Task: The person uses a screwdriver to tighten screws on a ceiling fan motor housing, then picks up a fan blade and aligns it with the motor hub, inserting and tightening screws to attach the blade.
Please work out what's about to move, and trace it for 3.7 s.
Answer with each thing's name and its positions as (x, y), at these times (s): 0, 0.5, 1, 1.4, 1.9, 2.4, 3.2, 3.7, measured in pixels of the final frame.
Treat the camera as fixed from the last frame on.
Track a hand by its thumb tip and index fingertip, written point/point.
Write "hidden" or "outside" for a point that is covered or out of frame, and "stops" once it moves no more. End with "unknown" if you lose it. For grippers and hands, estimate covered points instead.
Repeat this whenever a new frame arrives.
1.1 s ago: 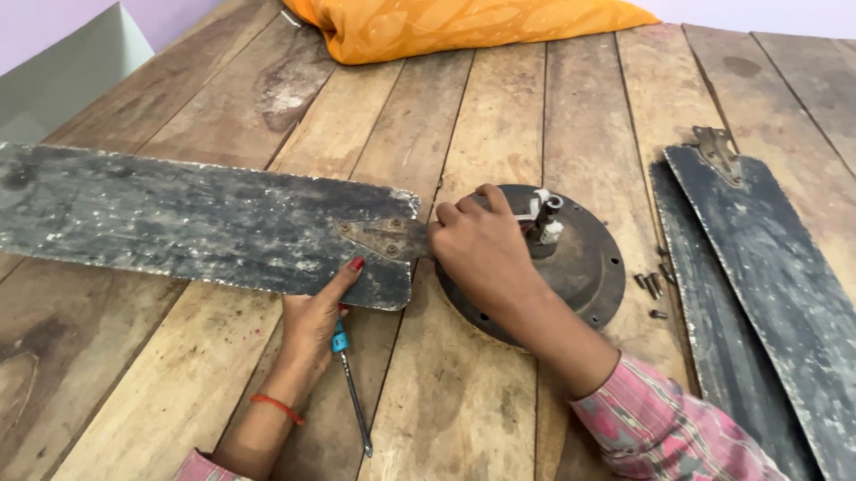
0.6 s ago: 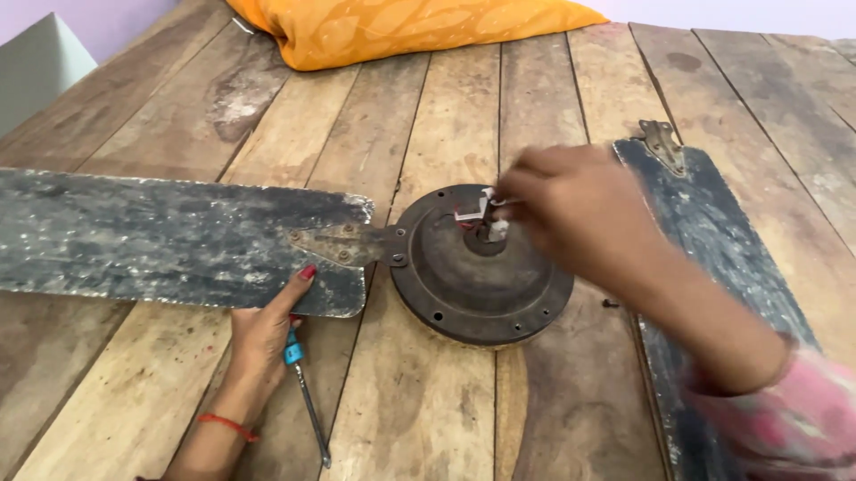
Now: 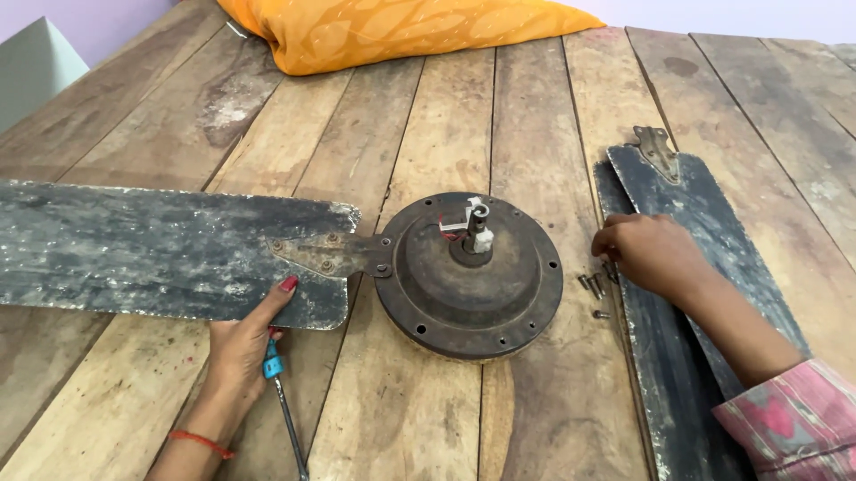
worn dark fan blade with metal bracket: (140, 253) (115, 247) (98, 253) (96, 252) (95, 249) (101, 243) stops
small dark screw: (605, 258) (571, 217) (534, 172) (374, 237) hidden hidden hidden hidden
left hand: (288, 286)/(279, 280) (297, 286)/(288, 281) stops
right hand: (609, 253)/(600, 254) (622, 254)/(603, 250) (550, 172)/(544, 171) (391, 225)/(374, 225) (394, 224)/(381, 216) (399, 222)/(380, 213) (388, 235)/(377, 227) (388, 233)/(385, 230)

